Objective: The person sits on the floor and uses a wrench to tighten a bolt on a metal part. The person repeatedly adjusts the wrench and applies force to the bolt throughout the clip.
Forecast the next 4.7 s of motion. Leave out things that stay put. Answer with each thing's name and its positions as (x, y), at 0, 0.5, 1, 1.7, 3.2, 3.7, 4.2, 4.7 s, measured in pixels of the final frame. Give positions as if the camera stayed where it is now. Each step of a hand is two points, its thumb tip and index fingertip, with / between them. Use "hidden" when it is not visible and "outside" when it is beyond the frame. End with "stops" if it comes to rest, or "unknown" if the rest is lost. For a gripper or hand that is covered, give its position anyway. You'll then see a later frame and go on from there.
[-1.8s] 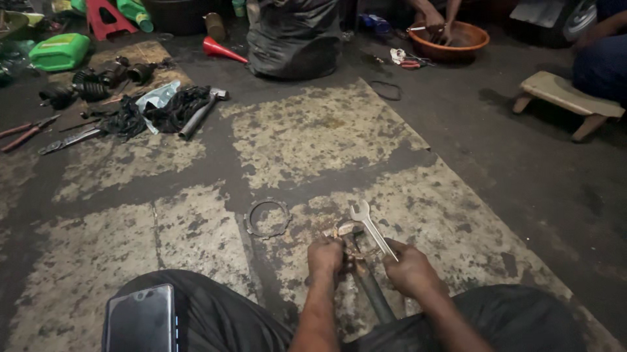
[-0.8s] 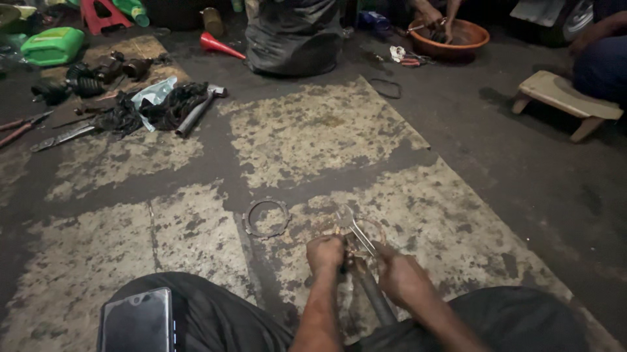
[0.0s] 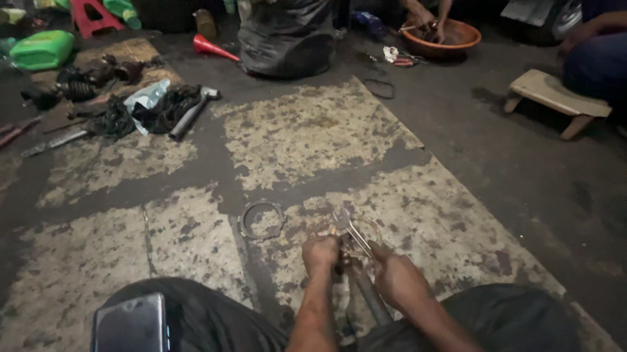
silver open-end wrench: (359, 238) (360, 213) (382, 200) (367, 213) (365, 238) (373, 207) (352, 243) (369, 237)
brass toothed ring: (358, 239) (353, 240) (355, 237) (353, 243) (355, 243) (354, 237) (354, 243) (363, 253)
right hand: (376, 259)/(371, 238) (376, 249)/(378, 220) (387, 246)/(390, 229) (384, 251)/(383, 226) (383, 265)/(379, 244) (385, 251)/(389, 230) (370, 266)/(360, 245) (388, 265)/(387, 253)

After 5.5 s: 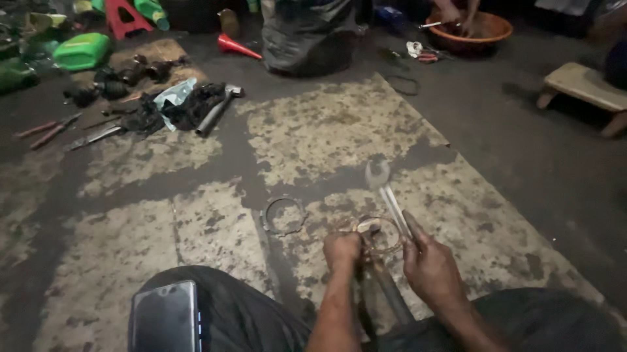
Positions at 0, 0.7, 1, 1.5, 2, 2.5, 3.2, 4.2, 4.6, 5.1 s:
silver open-end wrench: (392, 203) (379, 229) (383, 228) (383, 216) (397, 199) (393, 205) (393, 212) (376, 233) (386, 229) (396, 200)
right hand: (408, 244)/(409, 220) (399, 255)/(392, 232) (399, 258)/(393, 232) (399, 249)/(396, 228) (407, 242)/(411, 214) (400, 243)/(406, 217) (404, 251)/(405, 223) (393, 261)/(387, 237) (405, 257)/(399, 227) (411, 238)/(411, 213)

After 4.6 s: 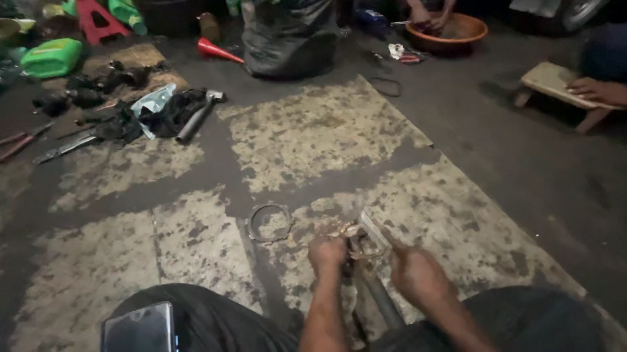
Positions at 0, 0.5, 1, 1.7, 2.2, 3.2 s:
silver open-end wrench: (373, 231) (381, 201) (367, 230) (376, 223) (369, 231) (367, 229)
left hand: (340, 231)/(331, 234) (339, 229)/(333, 235) (340, 237)/(334, 239) (340, 235)/(337, 241) (340, 236)/(336, 239) (342, 238)/(340, 245)
right hand: (394, 258)/(386, 227) (398, 239)/(397, 213) (391, 257)/(385, 239) (391, 249)/(388, 227) (386, 256)/(384, 228) (384, 255)/(380, 229)

